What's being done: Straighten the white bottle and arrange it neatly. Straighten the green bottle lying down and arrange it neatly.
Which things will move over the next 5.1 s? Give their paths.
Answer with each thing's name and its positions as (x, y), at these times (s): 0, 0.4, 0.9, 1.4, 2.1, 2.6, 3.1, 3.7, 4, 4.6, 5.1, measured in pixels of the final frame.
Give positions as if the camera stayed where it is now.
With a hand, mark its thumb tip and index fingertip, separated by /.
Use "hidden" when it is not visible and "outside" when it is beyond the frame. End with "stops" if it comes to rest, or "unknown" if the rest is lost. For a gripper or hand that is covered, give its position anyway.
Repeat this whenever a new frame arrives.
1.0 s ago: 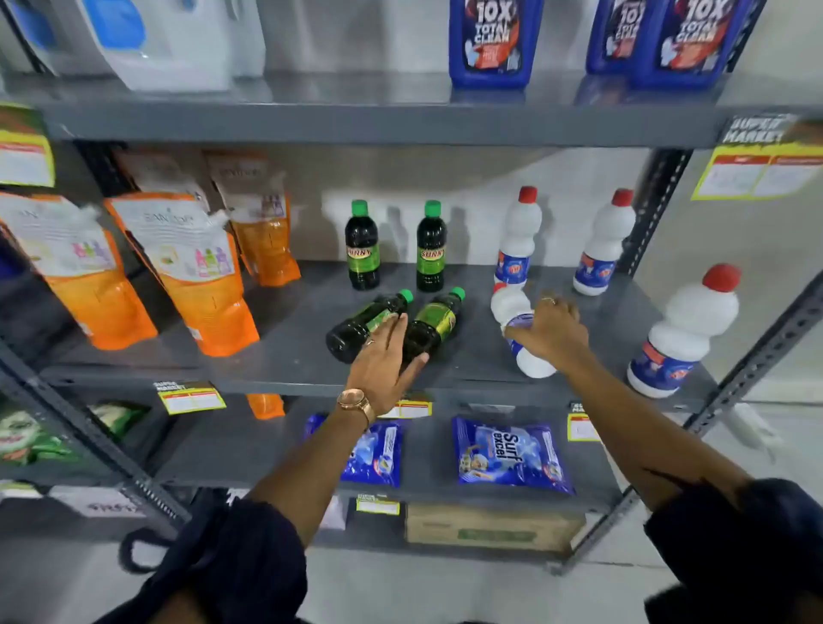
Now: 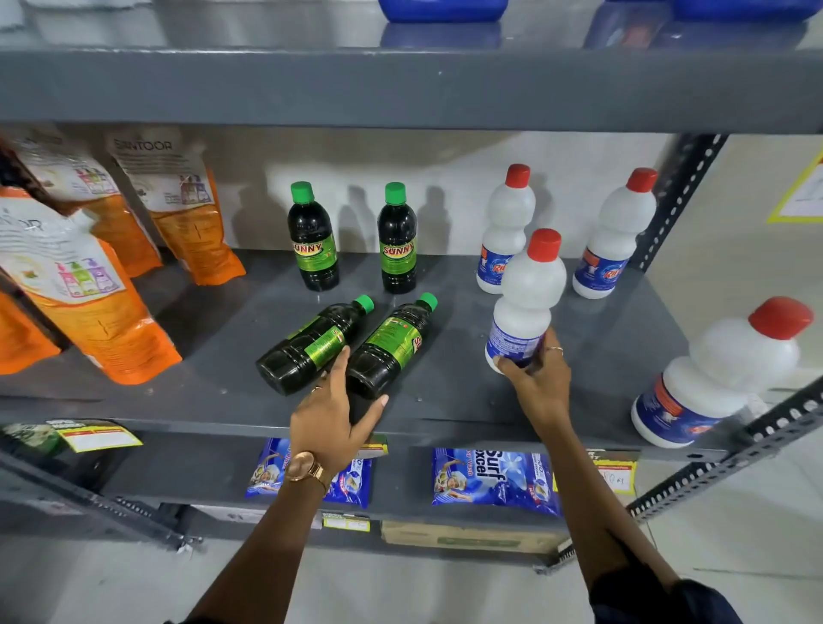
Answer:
white bottle with red cap: (525, 306) (523, 300) (521, 296) (517, 296) (541, 363) (543, 367) stops
dark green Sunny bottle: (391, 345) (391, 345) (391, 345) (391, 345) (391, 345) (391, 345) (391, 345) (388, 313) (391, 317) (381, 316) (390, 373)
left hand: (382, 394)/(338, 348) (382, 393)/(340, 347) (381, 396)/(339, 350) (381, 397)/(338, 348) (367, 423)/(336, 389) (369, 425)/(336, 389) (260, 374)/(253, 338) (255, 363)/(250, 335) (261, 357)/(252, 324) (255, 358)/(250, 326) (254, 365)/(252, 330)
right hand: (495, 362)/(528, 324) (492, 359)/(528, 323) (482, 347)/(527, 324) (479, 351)/(518, 326) (495, 426)/(531, 396) (500, 432)/(533, 398) (394, 431)/(413, 428) (351, 338)/(408, 321) (359, 355)/(409, 321) (348, 354)/(396, 330) (348, 420)/(403, 385)

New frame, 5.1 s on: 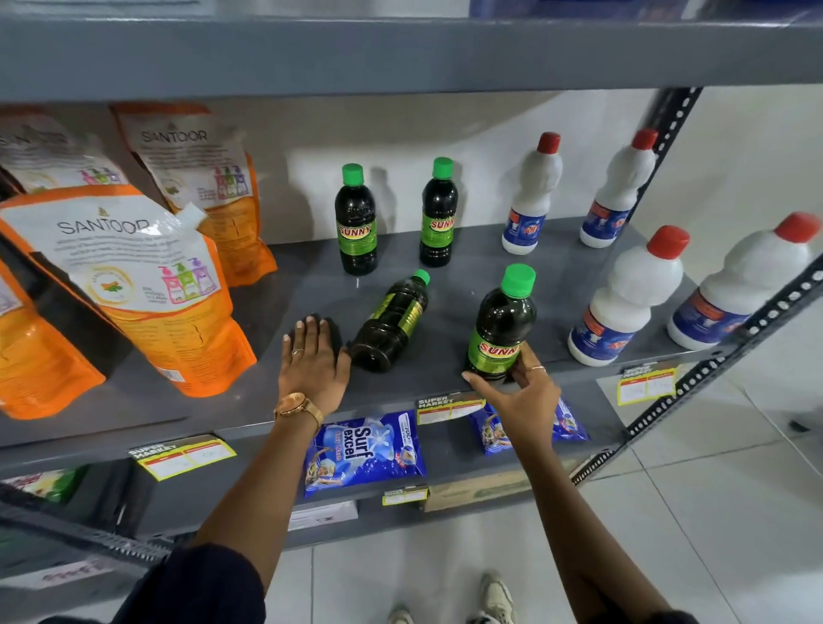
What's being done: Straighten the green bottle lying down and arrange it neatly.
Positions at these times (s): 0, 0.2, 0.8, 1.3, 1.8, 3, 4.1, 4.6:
dark green Sunny bottle: (390, 322) (390, 322) (390, 322) (383, 303) (379, 287) (372, 316) (371, 337) (373, 338)
left hand: (342, 350)/(319, 320) (342, 350)/(320, 320) (323, 353)/(316, 325) (320, 354)/(311, 327) (321, 354)/(311, 325) (321, 358)/(308, 322) (385, 403)/(329, 329) (418, 421)/(351, 385)
right hand: (465, 377)/(500, 339) (464, 379)/(502, 339) (401, 432)/(424, 399) (362, 296)/(386, 309) (362, 334)/(381, 304) (353, 370)/(382, 335) (472, 390)/(494, 342) (555, 388)/(592, 349)

